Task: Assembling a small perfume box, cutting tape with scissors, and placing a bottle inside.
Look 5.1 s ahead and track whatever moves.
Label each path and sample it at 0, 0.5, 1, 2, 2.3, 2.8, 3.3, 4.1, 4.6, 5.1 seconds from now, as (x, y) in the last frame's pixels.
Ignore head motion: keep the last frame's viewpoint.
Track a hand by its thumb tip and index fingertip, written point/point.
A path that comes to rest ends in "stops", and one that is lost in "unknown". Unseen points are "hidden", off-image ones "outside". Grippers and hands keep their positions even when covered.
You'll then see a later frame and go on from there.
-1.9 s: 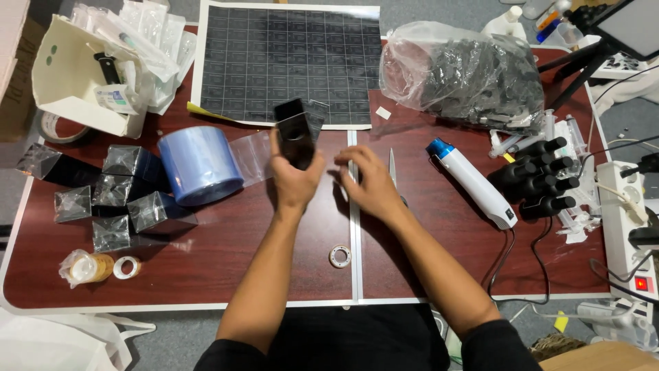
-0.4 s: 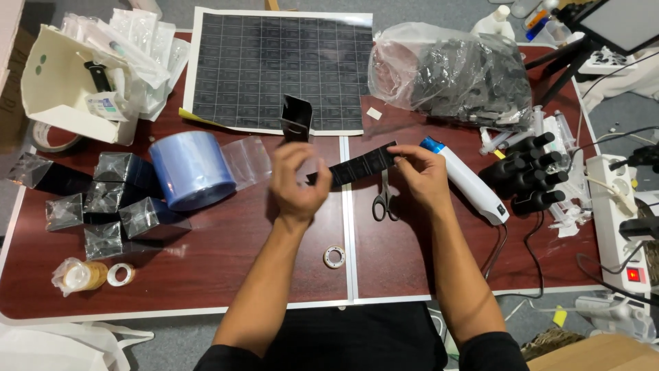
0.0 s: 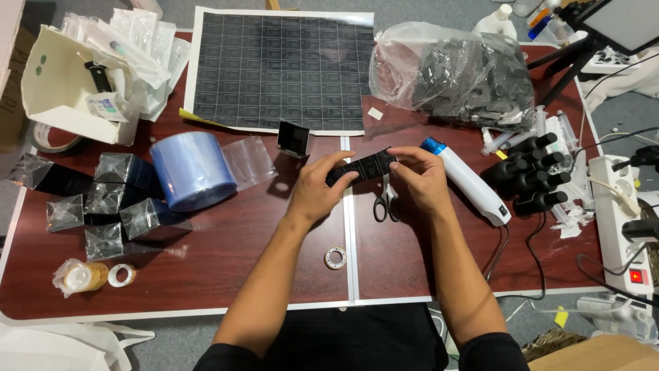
strip of black labels: (360, 167) (359, 155) (341, 147) (296, 145) (299, 144) (297, 153) (295, 153) (297, 150) stops
black-handled scissors: (386, 197) (386, 197) (386, 197) (387, 163) (375, 171) (351, 179) stops
left hand: (357, 175)/(354, 154) (339, 157)/(324, 140) (361, 171)/(339, 133) (329, 155)/(317, 134) (335, 155)/(320, 133) (345, 161)/(336, 142) (345, 163)/(335, 141) (344, 164)/(336, 139) stops
right hand: (390, 164)/(389, 148) (401, 156)/(409, 144) (379, 164)/(389, 155) (394, 188)/(395, 176) (368, 197)/(366, 188) (346, 199)/(344, 200) (345, 197)/(343, 200) (346, 196)/(344, 200) stops

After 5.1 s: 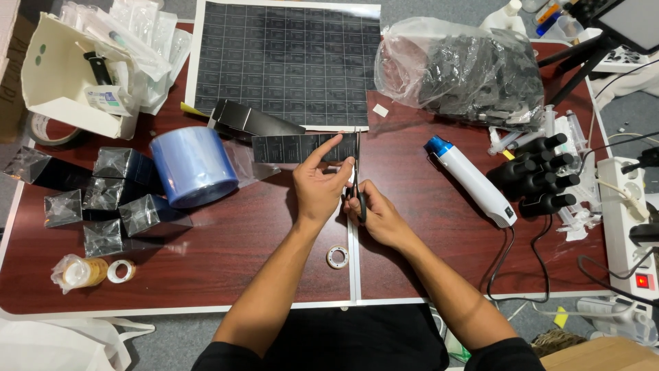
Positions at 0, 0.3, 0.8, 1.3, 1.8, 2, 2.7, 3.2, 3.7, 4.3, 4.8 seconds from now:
left hand: (352, 162)/(340, 134) (351, 160)/(340, 131) (352, 160)/(340, 132) (351, 161)/(340, 133) (351, 160)/(339, 133) (338, 158)/(338, 130) (345, 162)/(339, 136) stops
right hand: (348, 198)/(350, 203) (347, 197)/(350, 203) (347, 197)/(351, 204) (348, 196)/(354, 205) (355, 191)/(356, 198) (364, 191)/(354, 197) (351, 199)/(347, 202) stops

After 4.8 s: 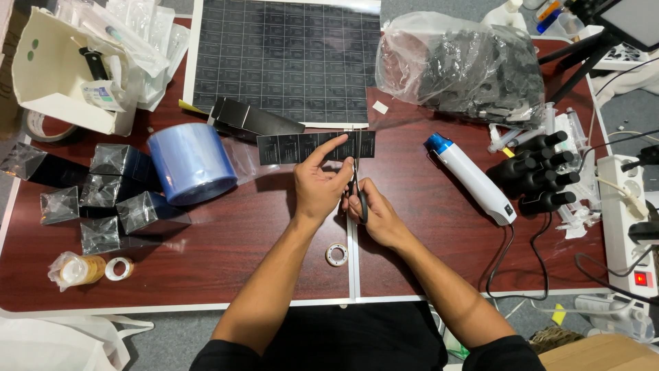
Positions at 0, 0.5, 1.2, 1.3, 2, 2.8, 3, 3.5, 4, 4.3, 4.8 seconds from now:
black perfume box: (258, 120) (258, 120) (258, 120) (258, 120) (258, 120) (258, 120) (256, 123) (269, 121) (321, 122) (331, 129) (338, 131)
strip of black labels: (315, 147) (314, 146) (315, 146) (315, 146) (292, 143) (361, 157) (386, 138) (391, 125) stops
black-handled scissors: (356, 177) (357, 175) (356, 174) (356, 175) (361, 187) (393, 155) stops
small black label: hidden hidden hidden hidden (324, 125) (324, 125) (324, 125) (322, 125) (361, 136) (371, 151) (373, 151)
left hand: (345, 164)/(344, 140) (345, 163)/(344, 139) (347, 163)/(344, 136) (347, 162)/(344, 137) (333, 158)/(328, 133) (360, 175)/(344, 152) (304, 140)/(283, 130) (298, 143)/(262, 112) (329, 160)/(284, 111) (329, 162)/(299, 110) (343, 160)/(301, 110)
right hand: (349, 194)/(349, 201) (347, 193)/(350, 201) (345, 194)/(351, 205) (345, 195)/(351, 204) (347, 192)/(356, 197) (372, 171)/(375, 154) (387, 158)/(405, 146) (325, 134)/(334, 126) (362, 141)/(363, 122) (379, 151)/(386, 148) (375, 156)/(378, 138)

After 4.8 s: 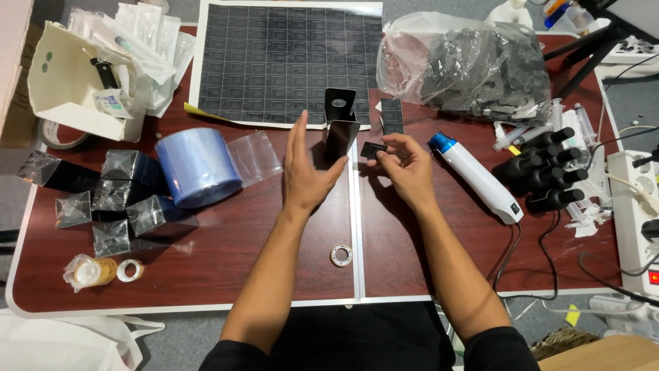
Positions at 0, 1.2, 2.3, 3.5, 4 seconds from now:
small black label: (373, 150) (373, 158) (363, 166) stops
left hand: (345, 160)/(302, 112) (368, 168)/(371, 163) (362, 164)/(362, 161) (367, 173)/(365, 164) (367, 173)/(365, 166)
right hand: (377, 156)/(380, 138) (372, 164)/(375, 160) (363, 176)/(366, 163) (367, 169)/(370, 166) (365, 170)/(368, 166)

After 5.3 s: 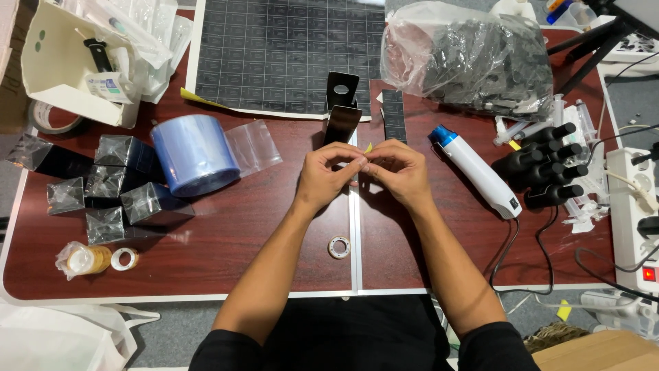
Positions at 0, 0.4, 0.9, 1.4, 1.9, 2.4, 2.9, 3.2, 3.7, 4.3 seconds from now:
yellow label backing paper: hidden hidden hidden hidden hidden hidden (367, 147) (368, 156) (378, 147) (380, 201)
left hand: (365, 162)/(363, 158) (361, 154)/(361, 154) (362, 153)/(361, 155) (362, 154)/(361, 154) (361, 155)/(359, 154) (368, 162)/(365, 158) (357, 159)/(357, 155) (361, 162)/(362, 159) (352, 166)/(352, 165) (353, 161)/(357, 159)
right hand: (363, 165)/(367, 153) (363, 165)/(366, 153) (363, 165)/(365, 153) (363, 165)/(365, 154) (363, 166)/(365, 154) (367, 162)/(369, 154) (369, 163)/(372, 153) (374, 152)/(374, 149) (392, 146)/(390, 140) (361, 165)/(360, 162)

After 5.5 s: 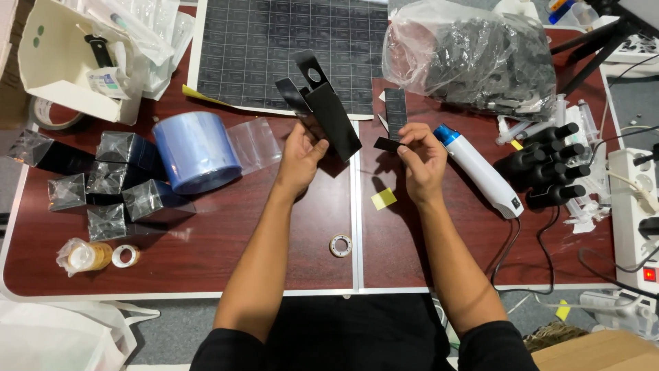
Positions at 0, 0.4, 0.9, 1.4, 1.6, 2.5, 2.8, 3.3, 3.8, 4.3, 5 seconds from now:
black perfume box: (329, 116) (332, 117) (343, 123) (339, 128) (342, 125) (344, 133) (354, 133) (359, 139) stops
small black label: (387, 144) (386, 147) (389, 145) (392, 145) (393, 143) (390, 142) (379, 148) (368, 147) (358, 151) stops
left hand: (330, 138)/(322, 114) (347, 148)/(314, 111) (335, 140)/(346, 135) (325, 124)/(342, 121) (322, 129)/(335, 118) (348, 145)/(338, 119) (351, 139)/(343, 113) (351, 144)/(356, 123) (348, 147)/(353, 123) (348, 150)/(353, 123) (352, 146)/(349, 123)
right hand: (399, 146)/(402, 145) (398, 145)/(401, 147) (405, 142)/(403, 143) (406, 141)/(404, 141) (407, 141)/(405, 140) (406, 139)/(403, 140) (392, 143)/(392, 144) (375, 148)/(384, 146) (365, 148)/(375, 145) stops

